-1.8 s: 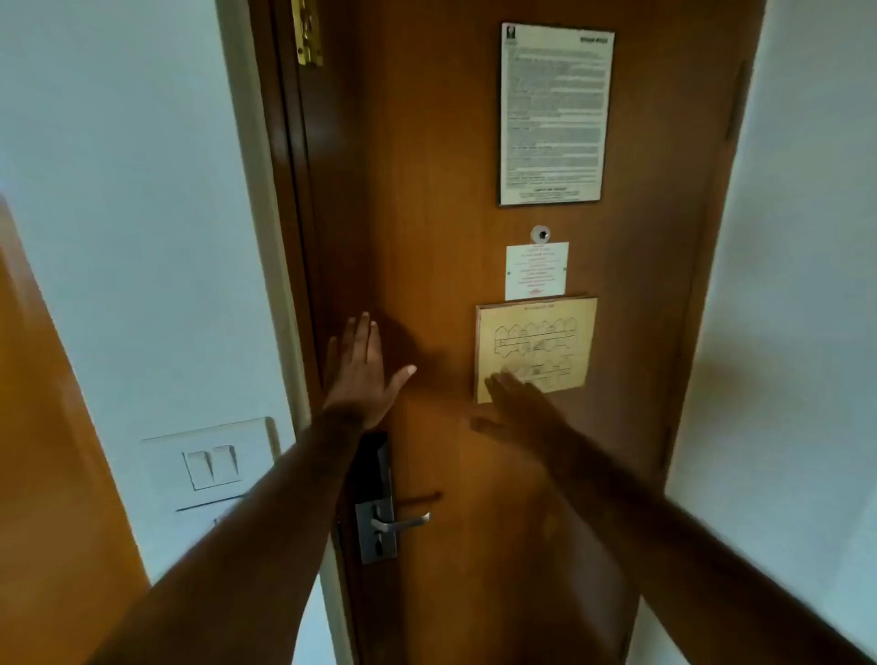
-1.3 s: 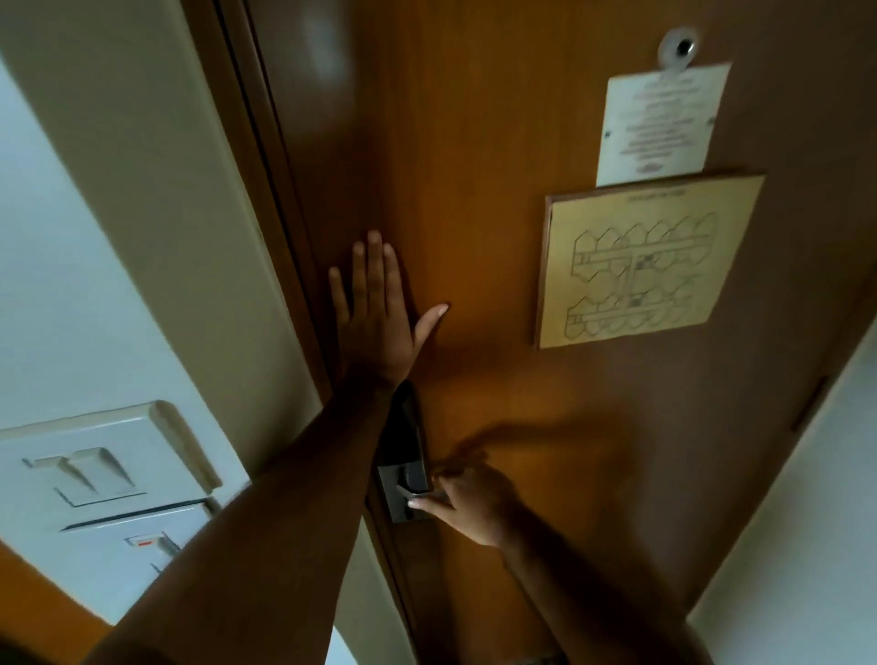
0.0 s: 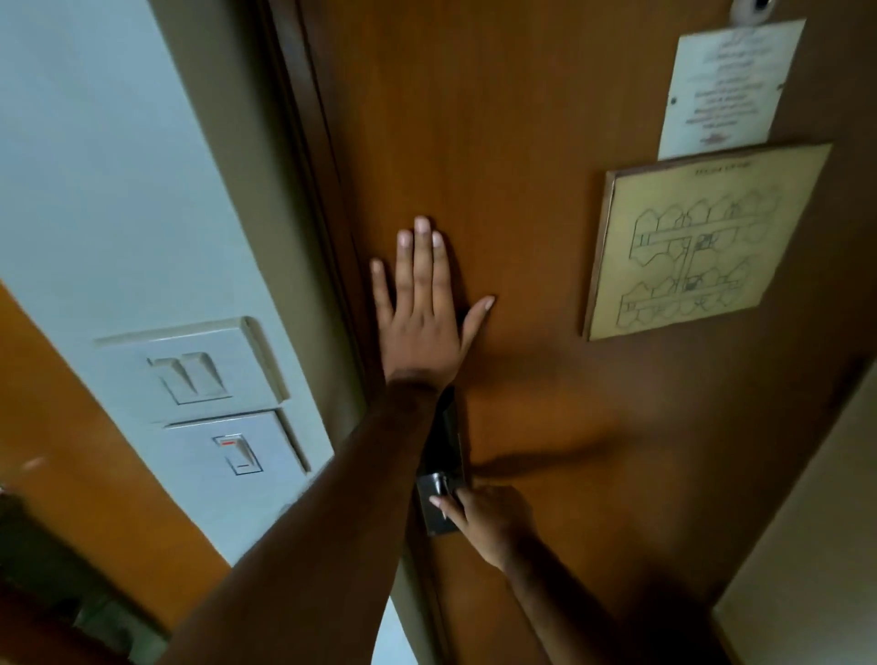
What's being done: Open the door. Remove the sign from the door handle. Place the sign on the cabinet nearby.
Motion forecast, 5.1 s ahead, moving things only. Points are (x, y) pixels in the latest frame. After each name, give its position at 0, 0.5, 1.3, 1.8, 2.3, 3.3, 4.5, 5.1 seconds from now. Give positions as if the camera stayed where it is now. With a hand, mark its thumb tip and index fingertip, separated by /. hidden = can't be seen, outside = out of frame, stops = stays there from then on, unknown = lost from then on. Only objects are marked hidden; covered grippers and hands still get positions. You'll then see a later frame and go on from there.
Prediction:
brown wooden door: (596, 322) (633, 333) outside outside outside outside stops
left hand: (483, 290)/(425, 233) (439, 445)/(329, 373) outside/(496, 622) outside outside (622, 429)/(680, 281) unknown
right hand: (437, 500)/(470, 511) (483, 573)/(506, 530) outside/(545, 485) unknown

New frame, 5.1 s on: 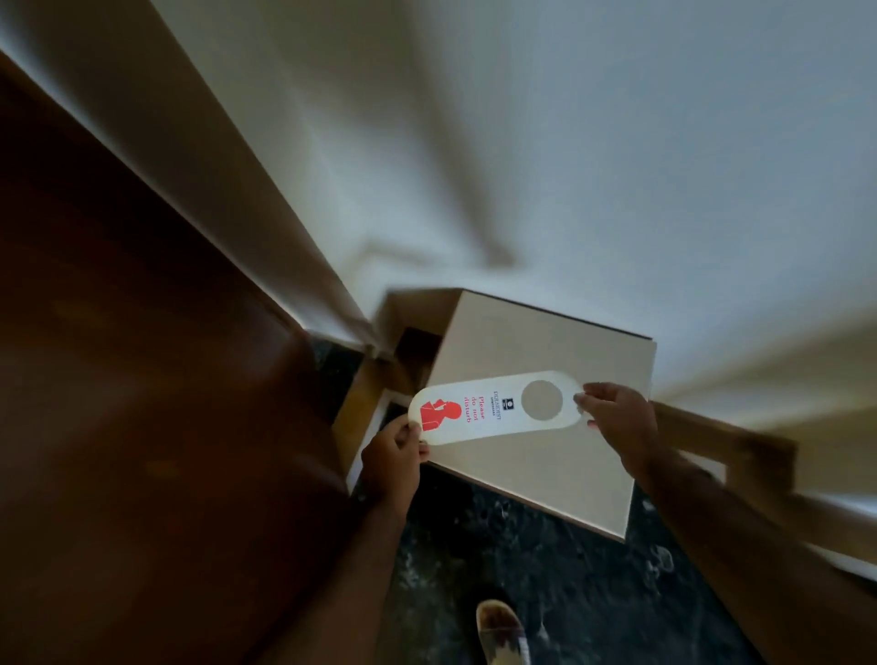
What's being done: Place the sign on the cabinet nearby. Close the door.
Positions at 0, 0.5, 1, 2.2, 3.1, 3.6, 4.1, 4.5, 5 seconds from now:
brown wooden door: (144, 398) (144, 398) (144, 398) (144, 398) outside hidden outside hidden hidden
left hand: (417, 426)/(415, 424) (449, 439)/(442, 431) (426, 271)/(369, 230) unknown
right hand: (574, 397)/(583, 389) (551, 434)/(575, 417) (504, 252)/(530, 182) unknown

